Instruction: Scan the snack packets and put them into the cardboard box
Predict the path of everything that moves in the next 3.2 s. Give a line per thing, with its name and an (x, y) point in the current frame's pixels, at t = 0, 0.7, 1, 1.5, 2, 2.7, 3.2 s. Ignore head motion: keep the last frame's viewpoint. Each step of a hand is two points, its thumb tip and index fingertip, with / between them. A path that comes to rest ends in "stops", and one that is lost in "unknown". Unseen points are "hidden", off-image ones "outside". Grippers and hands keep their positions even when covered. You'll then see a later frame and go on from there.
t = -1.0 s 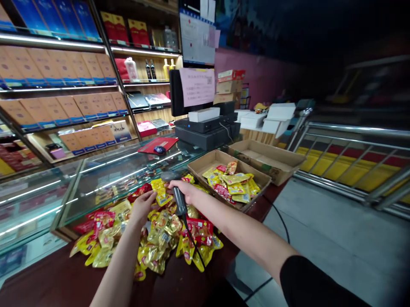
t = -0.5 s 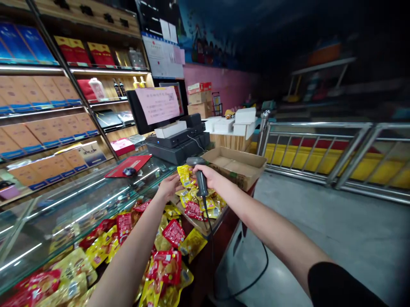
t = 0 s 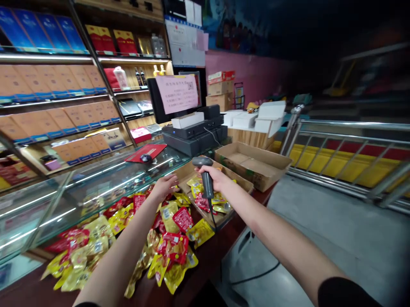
black handheld barcode scanner: (206, 177) (150, 224) (120, 249) (124, 250) (136, 226) (131, 246) (130, 248)
small gold foil snack packet: hidden (104, 260) (106, 257) (111, 255) (119, 231) (110, 212) (109, 213)
left hand: (178, 176)/(178, 175) (95, 256)/(99, 248) (106, 266)/(110, 249) (100, 268)/(110, 252) (119, 235)/(123, 234) (112, 211)/(113, 210) (112, 213)/(113, 210)

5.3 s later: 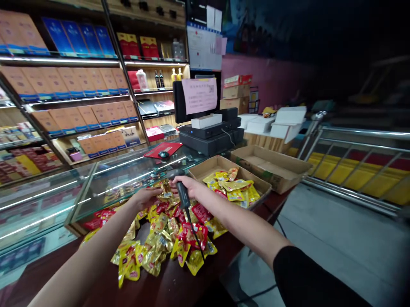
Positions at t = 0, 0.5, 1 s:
black handheld barcode scanner: (181, 189) (224, 163) hidden
small gold foil snack packet: (166, 189) (211, 164) hidden
left hand: (165, 190)/(163, 189) (208, 165)/(206, 165) (184, 173)/(182, 173)
right hand: (173, 182)/(175, 182) (218, 159)/(220, 159) unknown

